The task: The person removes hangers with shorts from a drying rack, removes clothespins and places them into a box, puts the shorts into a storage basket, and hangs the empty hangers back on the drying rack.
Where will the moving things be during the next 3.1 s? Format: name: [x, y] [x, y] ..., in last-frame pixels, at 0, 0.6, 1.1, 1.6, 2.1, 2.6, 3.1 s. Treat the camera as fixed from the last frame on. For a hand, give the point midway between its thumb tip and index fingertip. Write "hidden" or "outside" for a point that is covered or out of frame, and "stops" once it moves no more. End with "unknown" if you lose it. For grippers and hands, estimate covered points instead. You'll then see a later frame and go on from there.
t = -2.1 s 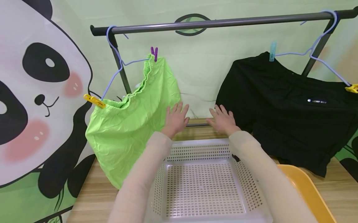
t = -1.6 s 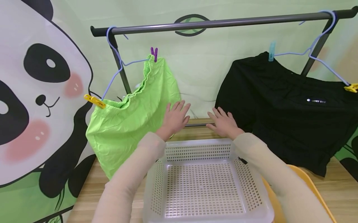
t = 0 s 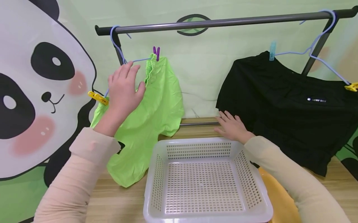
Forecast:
neon green shorts: [140, 124] [140, 124] [140, 122] [140, 122] [141, 117] [142, 114] [157, 119]
blue wire hanger: [124, 61] [124, 61] [125, 62] [125, 62] [122, 55] [121, 51] [133, 52]
purple clothespin: [157, 53] [157, 53] [159, 53] [160, 53] [161, 46] [169, 40] [196, 45]
left hand: [142, 77] [122, 80] [114, 86] [114, 85] [111, 79] [106, 77] [112, 81]

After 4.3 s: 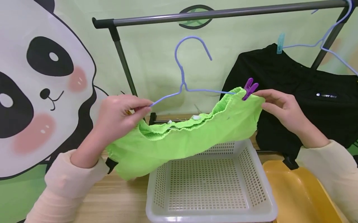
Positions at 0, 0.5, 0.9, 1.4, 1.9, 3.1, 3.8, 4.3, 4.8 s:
neon green shorts: [186, 139] [199, 146] [207, 155] [216, 163] [208, 162] [200, 164] stops
blue wire hanger: [183, 85] [194, 93] [203, 103] [208, 112] [201, 115] [199, 121] stops
purple clothespin: [249, 89] [262, 102] [272, 115] [284, 127] [258, 132] [246, 136] stops
yellow clothespin: [129, 112] [142, 124] [151, 132] [161, 142] hidden [160, 133] [160, 134] [159, 133] [158, 133]
left hand: [151, 108] [166, 114] [174, 120] [177, 128] [175, 128] [169, 126] [157, 140] [160, 140] [157, 139]
right hand: [250, 101] [261, 113] [273, 125] [283, 137] [256, 141] [244, 144] [245, 144] [244, 143] [241, 131]

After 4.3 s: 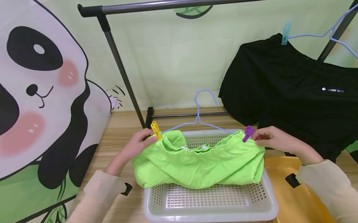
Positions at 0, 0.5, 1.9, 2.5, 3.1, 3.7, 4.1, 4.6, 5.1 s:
neon green shorts: [199, 162] [197, 163] [194, 161] [194, 161] [195, 161] [192, 165] [192, 166] [190, 159] [189, 158]
blue wire hanger: [199, 118] [197, 117] [193, 117] [193, 116] [194, 117] [194, 123] [193, 122] [188, 115] [187, 114]
purple clothespin: [247, 133] [246, 134] [240, 130] [240, 132] [241, 132] [250, 125] [266, 133] [277, 155] [278, 181]
yellow clothespin: [156, 130] [155, 130] [151, 129] [151, 129] [152, 129] [151, 132] [150, 131] [146, 127] [145, 127]
left hand: [157, 137] [154, 137] [151, 134] [151, 134] [151, 133] [150, 135] [149, 135] [146, 132] [146, 132]
right hand: [245, 140] [242, 128] [234, 127] [235, 128] [236, 127] [247, 120] [260, 127] [266, 148] [264, 170]

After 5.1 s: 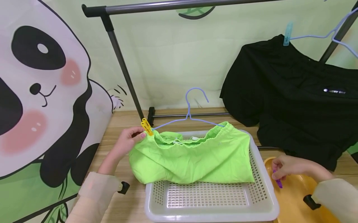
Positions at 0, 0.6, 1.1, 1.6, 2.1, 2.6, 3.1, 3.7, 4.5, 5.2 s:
purple clothespin: [279, 181] [279, 190] [277, 190] stops
right hand: [265, 170] [265, 178] [263, 179] [262, 178] [269, 166] [263, 151] [250, 143] [222, 141] [197, 138] [176, 137]

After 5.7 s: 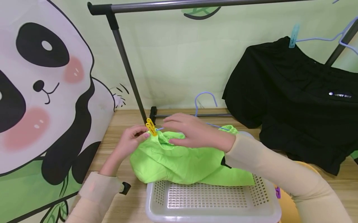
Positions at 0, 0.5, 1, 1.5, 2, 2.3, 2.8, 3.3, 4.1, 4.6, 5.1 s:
blue wire hanger: [196, 115] [197, 115] [198, 116] [199, 117] [200, 116] [200, 116] [199, 116] [197, 115] [197, 110] [197, 102] [196, 118]
yellow clothespin: [152, 127] [151, 127] [151, 126] [153, 126] [154, 127] [154, 128] [154, 127] [151, 124] [154, 118] [182, 130] [227, 146]
right hand: [165, 132] [156, 123] [152, 123] [150, 126] [151, 124] [152, 124] [152, 121] [151, 118] [155, 112] [179, 123] [221, 137]

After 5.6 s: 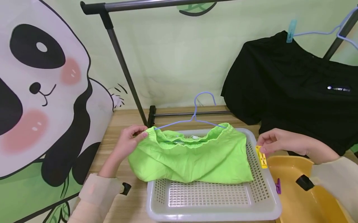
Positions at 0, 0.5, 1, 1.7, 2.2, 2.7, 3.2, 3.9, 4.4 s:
yellow clothespin: [262, 157] [284, 172] [293, 190] [294, 193] [292, 193] stops
right hand: [252, 147] [271, 161] [276, 176] [278, 180] [277, 181] [276, 180] [277, 167] [255, 134] [228, 122]

